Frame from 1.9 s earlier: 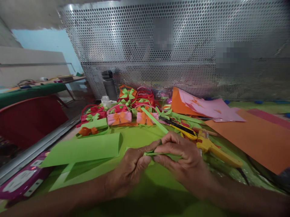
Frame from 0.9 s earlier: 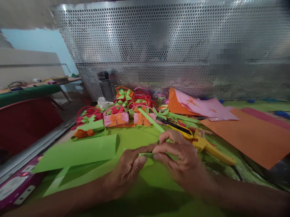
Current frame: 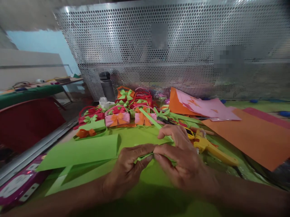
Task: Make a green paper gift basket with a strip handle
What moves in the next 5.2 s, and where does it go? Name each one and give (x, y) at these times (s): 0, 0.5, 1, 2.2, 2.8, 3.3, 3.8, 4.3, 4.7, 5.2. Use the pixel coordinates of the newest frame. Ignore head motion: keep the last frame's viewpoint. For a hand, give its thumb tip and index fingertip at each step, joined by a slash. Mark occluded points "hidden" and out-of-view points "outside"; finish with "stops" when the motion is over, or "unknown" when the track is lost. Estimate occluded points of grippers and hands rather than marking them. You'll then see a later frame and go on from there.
folded green paper basket: (152, 154) (152, 152) (152, 160) (151, 146) (151, 146) (152, 142) (153, 137) (153, 128) (152, 124) (157, 131)
left hand: (152, 158)/(162, 146) (149, 155)/(157, 147) (157, 161)/(168, 159) (147, 151)/(151, 154) (142, 151)/(147, 156) (139, 151)/(145, 153) (144, 151)/(148, 146) (144, 151)/(149, 141) (145, 153)/(148, 131) (146, 159)/(149, 129)
right hand: (162, 152)/(155, 157) (164, 149)/(156, 151) (157, 158)/(153, 161) (159, 150)/(157, 154) (162, 150)/(159, 155) (166, 148)/(161, 152) (166, 147)/(159, 150) (159, 143)/(159, 140) (160, 141)/(162, 136) (155, 150)/(154, 154)

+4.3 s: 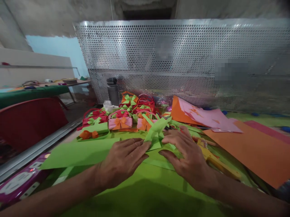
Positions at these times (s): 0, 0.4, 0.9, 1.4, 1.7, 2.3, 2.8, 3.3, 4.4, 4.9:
folded green paper basket: (156, 134) (156, 130) (160, 138) (156, 143) (154, 141) (156, 141) (155, 142) stops
left hand: (147, 157)/(152, 146) (147, 159)/(152, 137) (148, 165)/(153, 135) (152, 150)/(146, 161) (151, 147)/(145, 158) (151, 150)/(147, 159) (150, 154)/(147, 158) (152, 159)/(157, 157) (155, 162)/(156, 158) (153, 155)/(151, 158)
right hand: (162, 149)/(162, 146) (162, 147)/(164, 143) (157, 156)/(157, 160) (155, 161)/(156, 169) (157, 164)/(153, 170) (158, 163)/(157, 170) (157, 163)/(159, 171) (157, 163)/(163, 171) (158, 160)/(157, 165) (157, 159)/(152, 158)

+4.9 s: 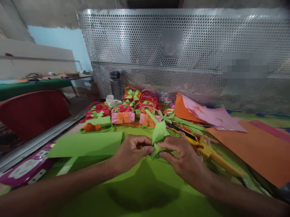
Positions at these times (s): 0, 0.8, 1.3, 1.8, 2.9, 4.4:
folded green paper basket: (159, 139) (161, 133) (164, 140) (157, 137) (157, 128) (147, 128)
left hand: (156, 149)/(154, 151) (161, 153)/(166, 142) (166, 169)/(166, 148) (156, 149)/(154, 137) (145, 136)/(143, 115) (148, 141)/(147, 144)
right hand: (160, 153)/(155, 151) (159, 149)/(155, 153) (159, 157)/(155, 165) (172, 142)/(165, 131) (171, 128)/(182, 137) (213, 156)/(212, 141)

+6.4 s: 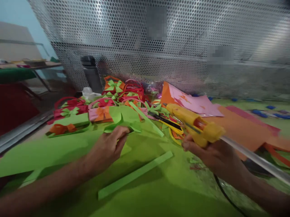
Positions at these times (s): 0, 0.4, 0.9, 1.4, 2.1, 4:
folded green paper basket: (122, 121) (116, 116) (96, 107) (109, 111) (134, 118) hidden
yellow hot glue gun: (194, 124) (171, 142) (159, 167) (184, 122) (168, 120) (179, 106)
green paper handle strip: (137, 174) (137, 174) (137, 174) (162, 112) (146, 108) (164, 107)
left hand: (127, 137)/(130, 133) (122, 136)/(130, 130) (115, 122)/(116, 114) (120, 120)/(122, 114) (152, 133)/(148, 132) unknown
right hand: (183, 143)/(188, 148) (178, 152)/(170, 128) (177, 160)/(161, 144) (173, 140)/(175, 136) (156, 137)/(157, 136) (166, 118)/(170, 115)

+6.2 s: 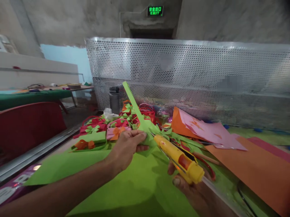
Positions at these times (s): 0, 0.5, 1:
folded green paper basket: (149, 133) (144, 127) (145, 128)
green paper handle strip: (135, 106) (129, 99) (128, 98)
right hand: (172, 176)/(173, 174) (173, 174)/(176, 176) (174, 173)/(179, 177)

